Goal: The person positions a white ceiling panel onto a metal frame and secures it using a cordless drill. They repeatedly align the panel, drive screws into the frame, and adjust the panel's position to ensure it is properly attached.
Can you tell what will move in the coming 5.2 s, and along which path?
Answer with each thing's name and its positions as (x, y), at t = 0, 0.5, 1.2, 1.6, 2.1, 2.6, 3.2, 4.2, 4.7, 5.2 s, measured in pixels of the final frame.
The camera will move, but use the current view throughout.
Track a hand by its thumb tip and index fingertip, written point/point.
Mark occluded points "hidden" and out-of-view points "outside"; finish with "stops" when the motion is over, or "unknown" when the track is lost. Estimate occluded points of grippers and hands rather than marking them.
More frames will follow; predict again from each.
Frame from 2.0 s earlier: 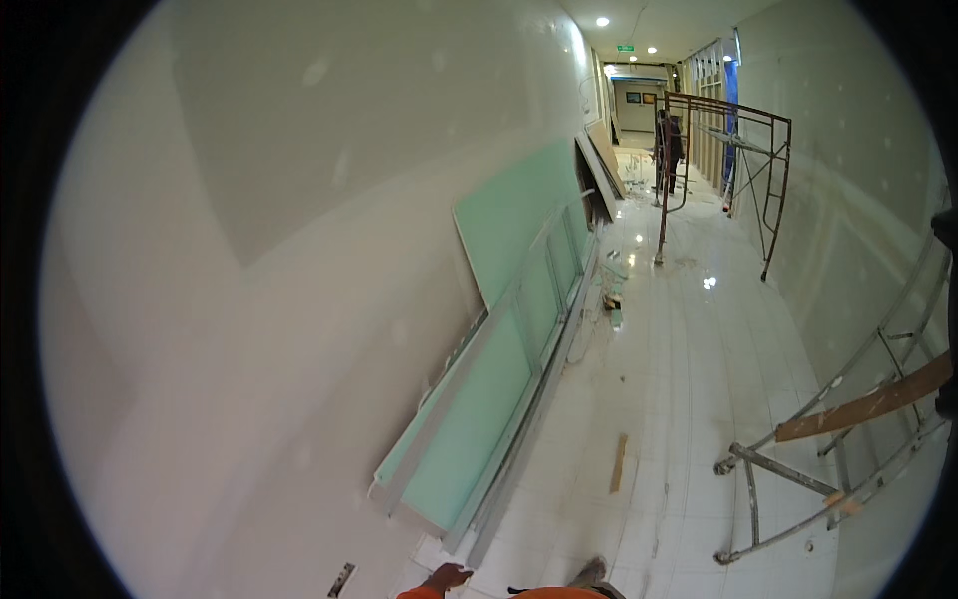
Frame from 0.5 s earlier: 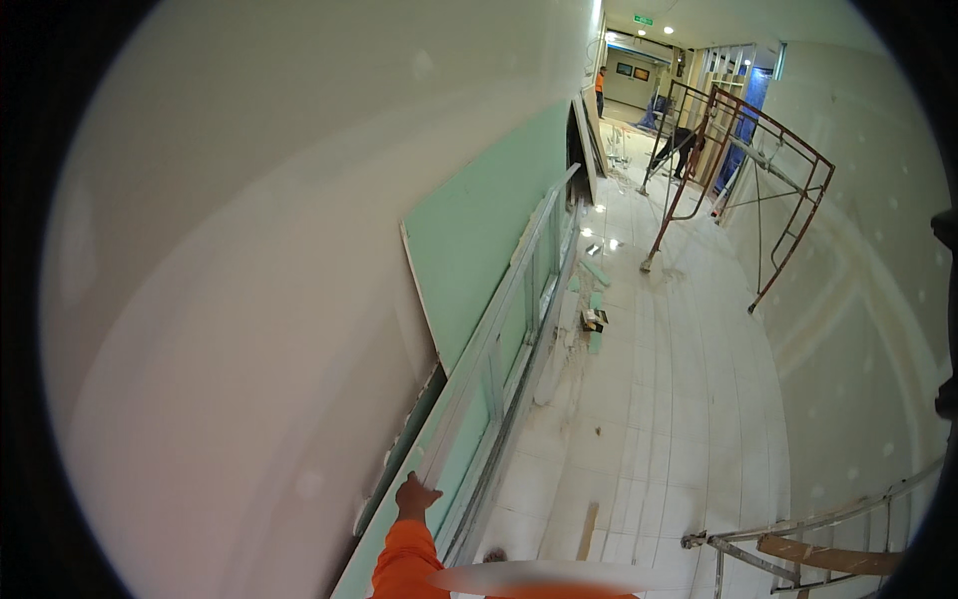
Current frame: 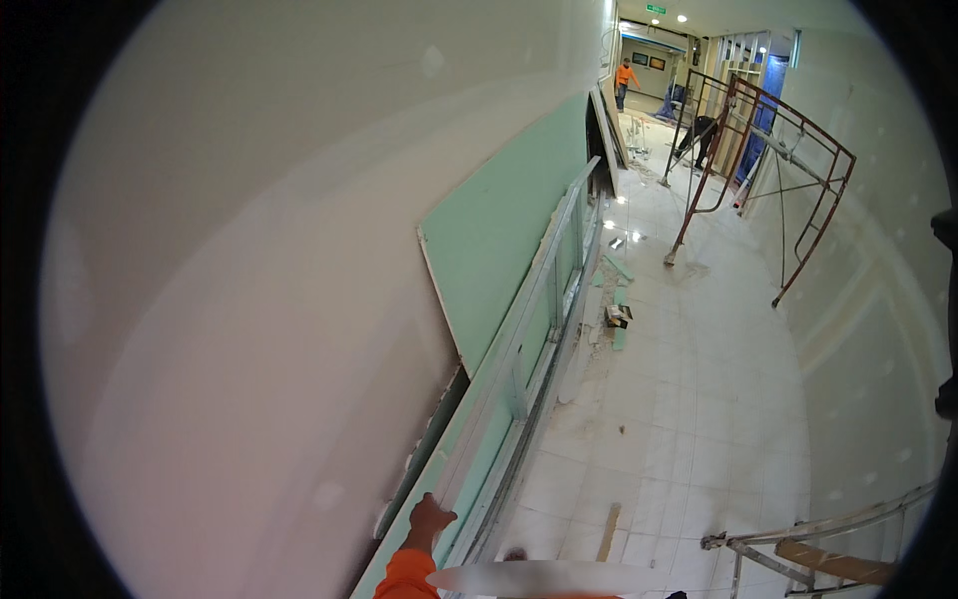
blue cordless drill: hidden outside outside outside outside outside outside (632, 550) (616, 504) (531, 462)
ladder-like metal stud frame: (512, 329) (506, 368) (472, 480) (470, 497) (500, 490) (484, 479) (470, 459) (475, 457) (475, 457) (472, 466)
left hand: (457, 518)/(430, 499) (422, 573)/(387, 546) outside outside outside outside outside (575, 595)/(562, 579) (544, 566)/(525, 559) (461, 516)/(427, 491)

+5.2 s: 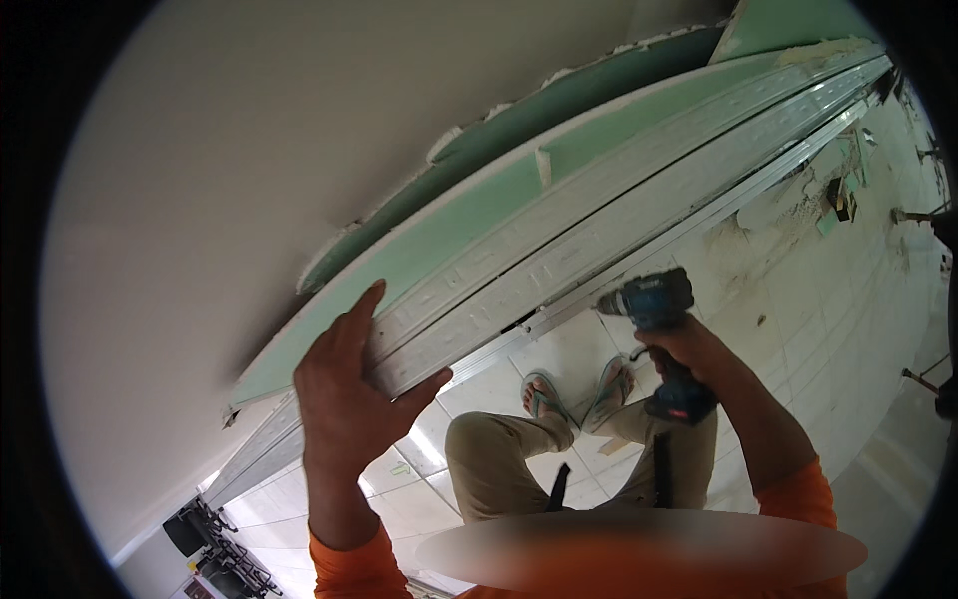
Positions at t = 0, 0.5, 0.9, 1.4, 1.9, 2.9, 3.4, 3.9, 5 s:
blue cordless drill: (656, 302) (597, 275) (586, 278) (581, 273) (576, 273) (569, 268) (570, 265) stops
ladder-like metal stud frame: (546, 285) (520, 265) (540, 232) (541, 207) (532, 196) (545, 201) (542, 196) (535, 184) (543, 190)
left hand: (440, 373)/(383, 277) (433, 360)/(364, 286) (434, 328)/(368, 251) (407, 297)/(330, 231) (410, 285)/(339, 230) (452, 320)/(356, 231) (450, 311)/(359, 230) (436, 296)/(354, 228) (434, 310)/(350, 257)
right hand: (636, 335)/(647, 344) (589, 302)/(596, 306) (579, 303)/(584, 306) (574, 300)/(580, 304) (574, 300)/(580, 305) (572, 296)/(579, 299) (572, 294)/(577, 296) (566, 283)/(570, 282) (562, 282)/(571, 280)

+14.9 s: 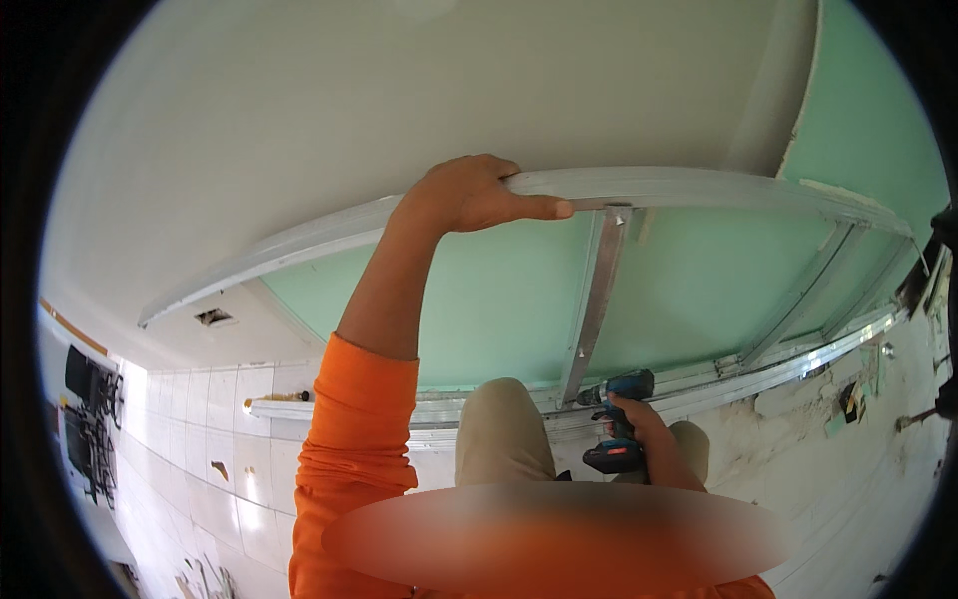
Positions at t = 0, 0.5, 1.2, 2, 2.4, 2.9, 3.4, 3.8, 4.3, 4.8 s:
blue cordless drill: (626, 391) (622, 401) (635, 415) (683, 378) (677, 370) (646, 321) (628, 318) stops
ladder-like metal stud frame: (647, 187) (647, 188) (645, 187) (633, 185) (618, 180) (600, 167) (575, 153) (560, 138) (550, 126) (560, 137)
left hand: (561, 221)/(503, 178) (573, 221)/(513, 178) (574, 222)/(514, 183) (545, 221)/(500, 183) (548, 208)/(504, 171) (524, 164)/(477, 166) (495, 151)/(443, 188) (473, 141)/(438, 164) stops
right hand: (609, 394)/(607, 405) (605, 414)/(610, 416) (621, 415)/(616, 423) (673, 391)/(662, 373) (668, 384)/(636, 362) (642, 330)/(608, 319) (623, 326)/(592, 319) stops

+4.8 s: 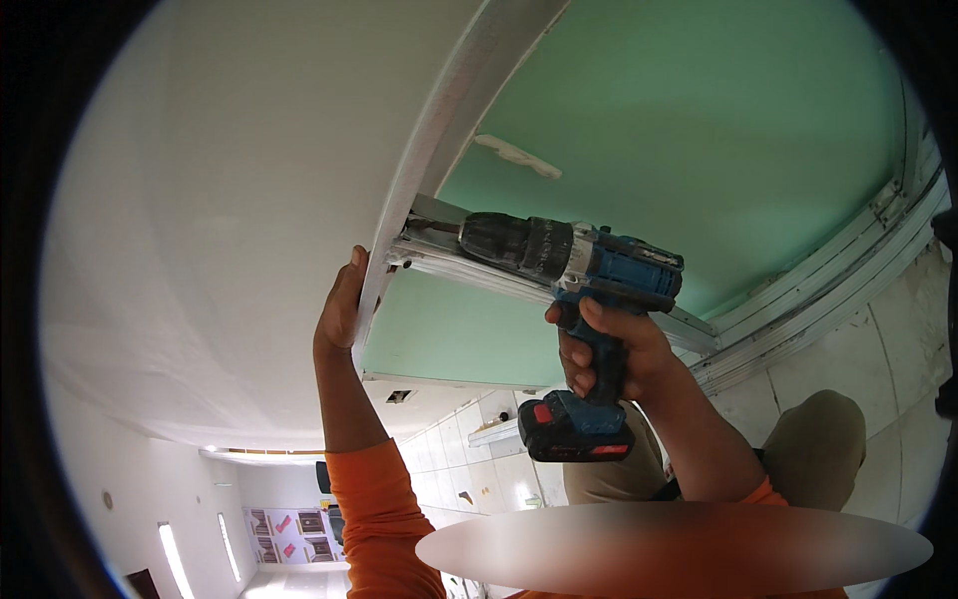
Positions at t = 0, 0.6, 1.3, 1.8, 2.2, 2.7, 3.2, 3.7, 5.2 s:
blue cordless drill: (606, 276) (614, 268) (615, 228) (622, 220) (617, 223) (617, 224) (617, 225) (618, 226) (630, 236)
ladder-like metal stud frame: (439, 130) (449, 136) (433, 136) (443, 134) (444, 137) (446, 137) (445, 136) (445, 136) (459, 139)
left hand: (347, 250)/(379, 255) (357, 242)/(392, 274) (349, 246)/(380, 252) (351, 245)/(381, 254) (355, 246)/(385, 253) (357, 244)/(384, 256) (357, 242)/(389, 271) (359, 243)/(394, 278) (366, 241)/(395, 266)
right hand: (589, 299)/(551, 318) (596, 294)/(566, 310) (602, 249)/(574, 276) (606, 248)/(581, 273) (605, 253)/(575, 276) (606, 253)/(577, 276) (610, 253)/(578, 280) (607, 255)/(579, 281) (624, 260)/(598, 285)

